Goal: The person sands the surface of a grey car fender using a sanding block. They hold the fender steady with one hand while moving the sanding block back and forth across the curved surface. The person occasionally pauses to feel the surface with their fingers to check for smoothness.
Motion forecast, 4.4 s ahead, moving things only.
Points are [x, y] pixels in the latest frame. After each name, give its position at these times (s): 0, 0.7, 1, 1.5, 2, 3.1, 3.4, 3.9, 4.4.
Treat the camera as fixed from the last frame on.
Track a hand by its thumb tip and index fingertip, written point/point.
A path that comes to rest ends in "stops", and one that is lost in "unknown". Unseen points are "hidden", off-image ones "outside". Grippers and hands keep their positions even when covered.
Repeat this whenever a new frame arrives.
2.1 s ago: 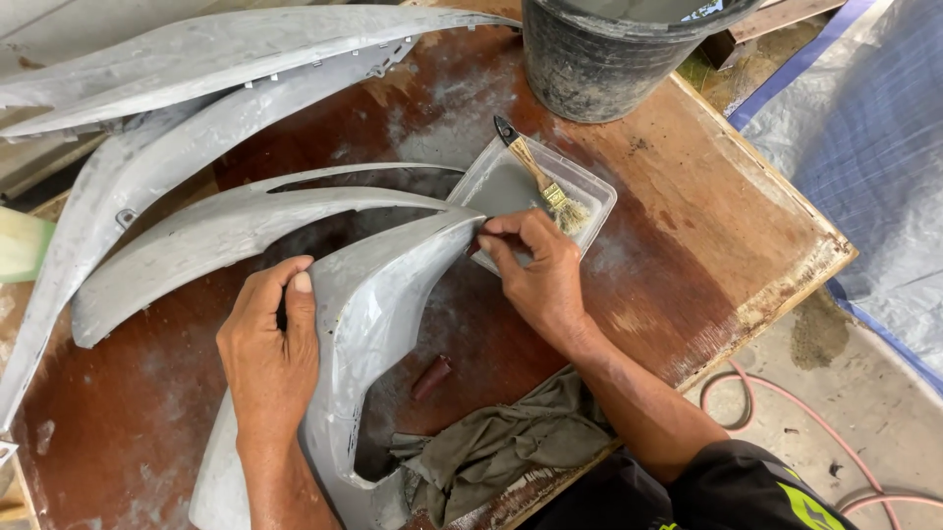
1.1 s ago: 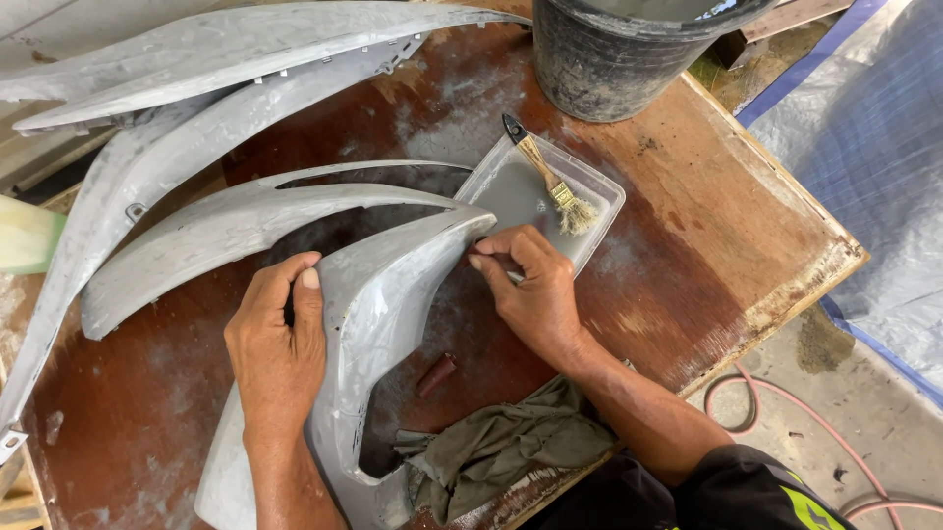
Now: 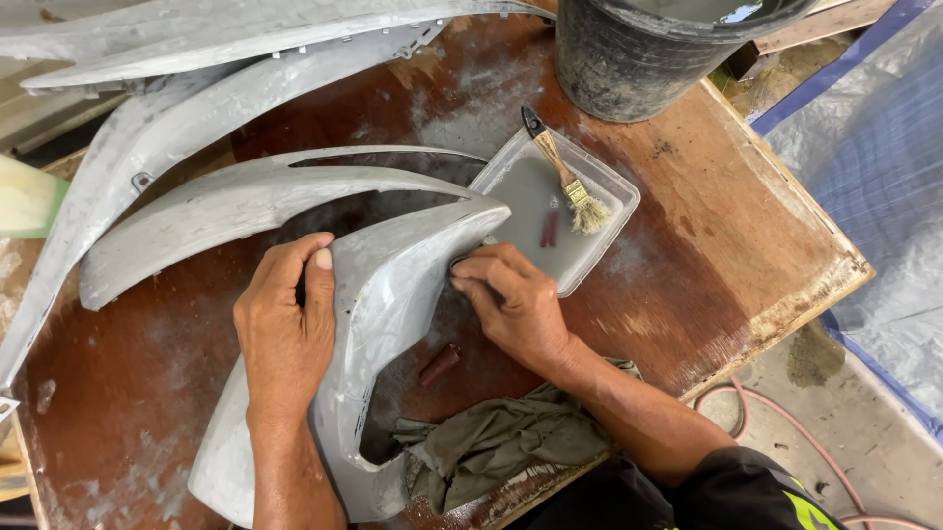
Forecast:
folded maroon sandpaper: [455, 271] [439, 293] [436, 303] [442, 288] [423, 354] [442, 287] [437, 292] [420, 332] [424, 333]
right hand: [458, 277]/[456, 273] [446, 296]/[442, 293] [439, 311]/[433, 308] [446, 299]/[441, 293] [435, 363]/[426, 364] [447, 298]/[445, 282] [446, 301]/[438, 290] [432, 333]/[422, 327] [438, 332]/[424, 329]

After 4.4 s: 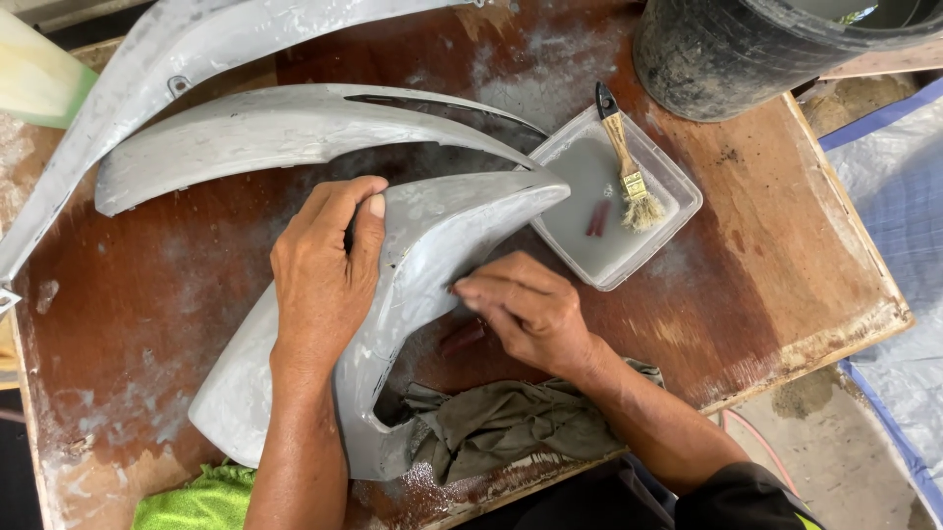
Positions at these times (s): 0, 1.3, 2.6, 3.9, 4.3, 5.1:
folded maroon sandpaper: [458, 291] [592, 187] [576, 187] [589, 198] [590, 197] [586, 184]
left hand: [371, 196]/[386, 184] [361, 199]/[376, 188] [358, 198]/[374, 187] [360, 196]/[372, 185] [359, 194]/[371, 183] [364, 194]/[371, 173]
right hand: [471, 292]/[460, 287] [588, 197]/[599, 182] [589, 206]/[573, 188] [590, 211]/[597, 179] [602, 201]/[601, 188] [600, 198]/[593, 170]

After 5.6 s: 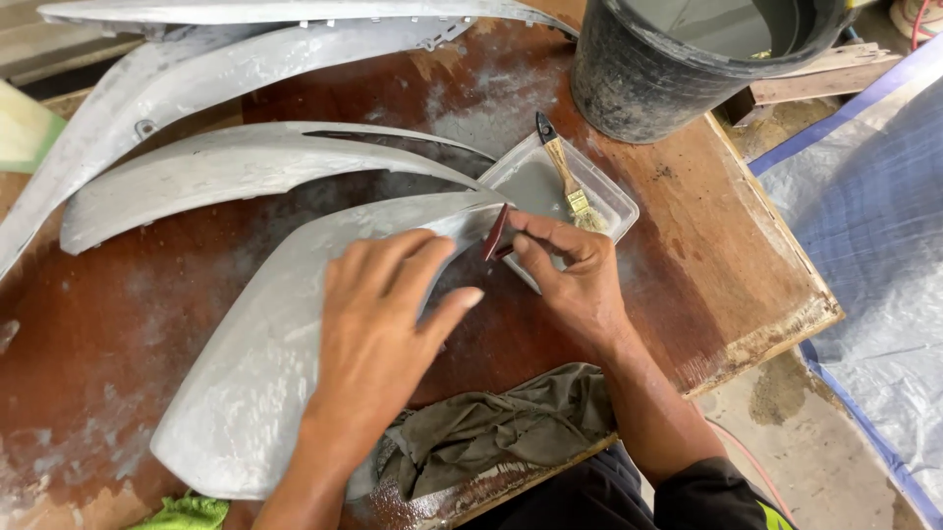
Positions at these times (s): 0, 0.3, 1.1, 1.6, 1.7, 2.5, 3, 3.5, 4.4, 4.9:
wide grey fender panel: [315, 306] [315, 306] [315, 306] [315, 306] [315, 306] [315, 306] [368, 286] stops
folded maroon sandpaper: [500, 236] [477, 251] [468, 286] [472, 304] [469, 311] [464, 273] [513, 186] [516, 189] [500, 195] [508, 194]
left hand: [476, 293]/[450, 243] [468, 278]/[460, 243] [447, 304]/[454, 270] [461, 341]/[470, 272] [456, 322]/[473, 268] [462, 272]/[459, 283] [361, 243]/[318, 202] stops
right hand: [517, 249]/[508, 218] [497, 274]/[489, 241] [467, 327]/[450, 294] [475, 330]/[448, 288] [459, 346]/[445, 290] [452, 296]/[446, 281] [502, 206]/[498, 173] [507, 207]/[499, 178] [493, 212]/[487, 186] [502, 210]/[497, 186]

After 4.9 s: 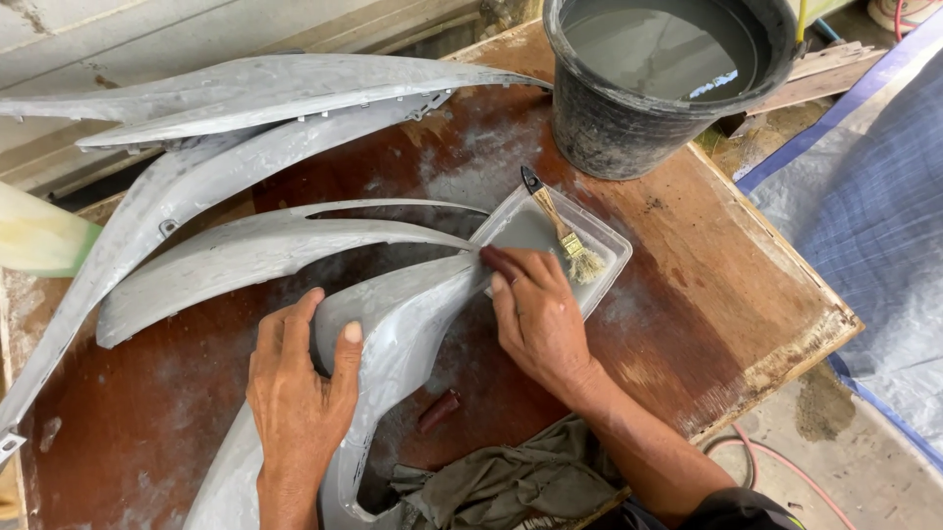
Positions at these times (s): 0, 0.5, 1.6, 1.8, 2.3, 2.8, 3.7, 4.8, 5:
wide grey fender panel: [373, 362] [375, 362] [373, 368] [373, 368] [372, 367] [368, 368] [368, 368] [353, 373] [350, 373]
folded maroon sandpaper: [498, 262] [522, 261] [515, 265] [483, 286] [448, 309] [470, 287] [400, 289] [470, 285] [402, 370]
left hand: [356, 327]/[318, 298] [357, 328]/[320, 298] [358, 331]/[321, 301] [358, 330]/[321, 300] [353, 328]/[320, 299] [356, 326]/[322, 299] [360, 325]/[325, 296] [335, 325]/[325, 296] [334, 327]/[325, 296]
right hand: [494, 279]/[488, 255] [520, 277]/[524, 288] [505, 289]/[505, 251] [469, 312]/[468, 270] [445, 333]/[437, 296] [463, 305]/[456, 270] [393, 316]/[390, 279] [462, 307]/[452, 270] [398, 396]/[374, 353]

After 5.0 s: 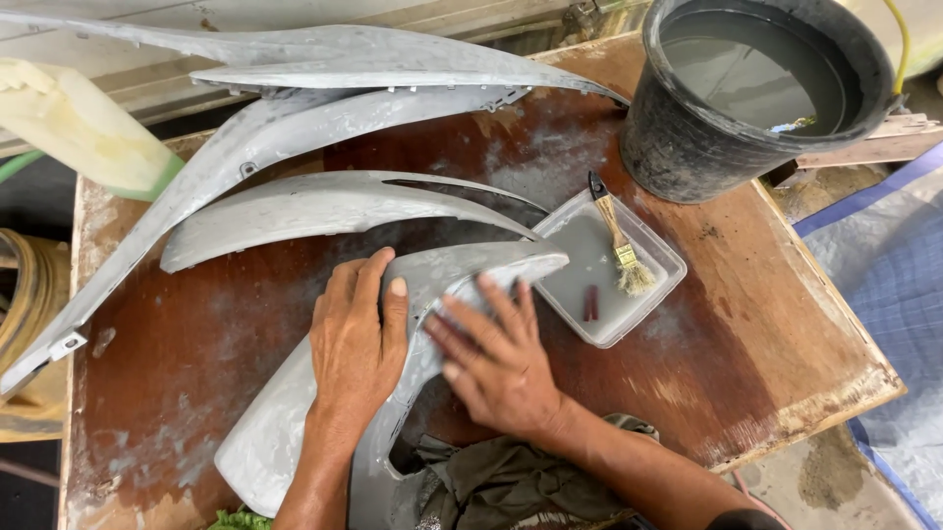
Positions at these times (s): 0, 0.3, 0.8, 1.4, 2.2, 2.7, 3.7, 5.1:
wide grey fender panel: [418, 324] [417, 326] [407, 336] [404, 344] [405, 327] stops
folded maroon sandpaper: [449, 339] [452, 337] [428, 400] [445, 345] [519, 278] [511, 277] [530, 252] [467, 249]
left hand: [397, 284]/[389, 253] [395, 285]/[390, 254] [389, 284]/[379, 257] [381, 281]/[383, 259] stops
right hand: [442, 362]/[425, 317] [449, 360]/[429, 318] [430, 414]/[405, 392] [443, 363]/[422, 331] [511, 298]/[501, 258] [505, 295]/[494, 256] [525, 267]/[512, 246] [458, 264]/[451, 252]

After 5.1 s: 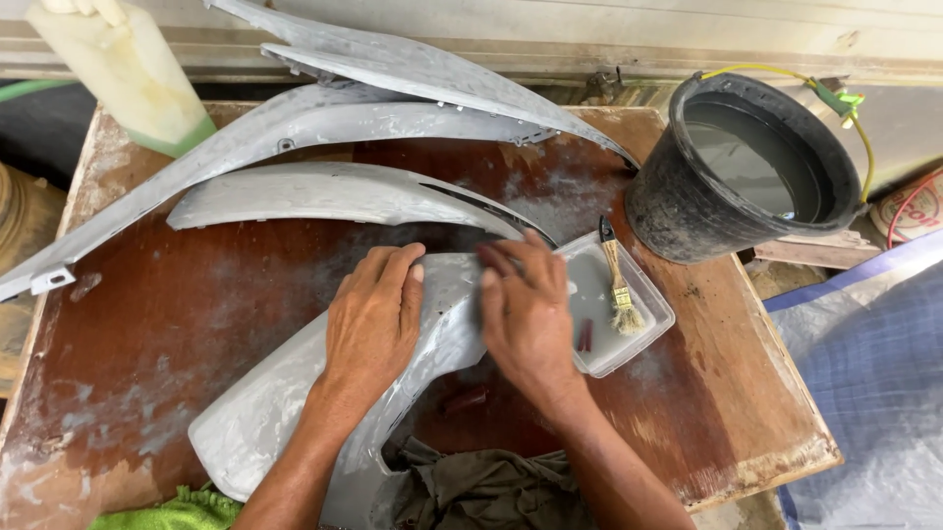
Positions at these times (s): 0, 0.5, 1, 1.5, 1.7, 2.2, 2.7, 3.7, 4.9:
folded maroon sandpaper: [494, 261] [554, 271] [512, 318] [562, 300] [517, 317] [576, 295] [591, 298] [552, 300] [465, 364]
left hand: [416, 267]/[422, 251] [417, 268]/[424, 251] [416, 271]/[422, 251] [427, 276]/[422, 252] [440, 283]/[421, 252] [440, 281]/[424, 249] [439, 281]/[422, 250] [437, 281]/[421, 251] [424, 279]/[416, 252]
right hand: [484, 273]/[475, 262] [549, 283]/[541, 274] [496, 333]/[497, 288] [534, 322]/[573, 278] [482, 351]/[515, 295] [527, 317]/[582, 284] [587, 310]/[569, 329] [535, 323]/[536, 345] [460, 381]/[452, 346]

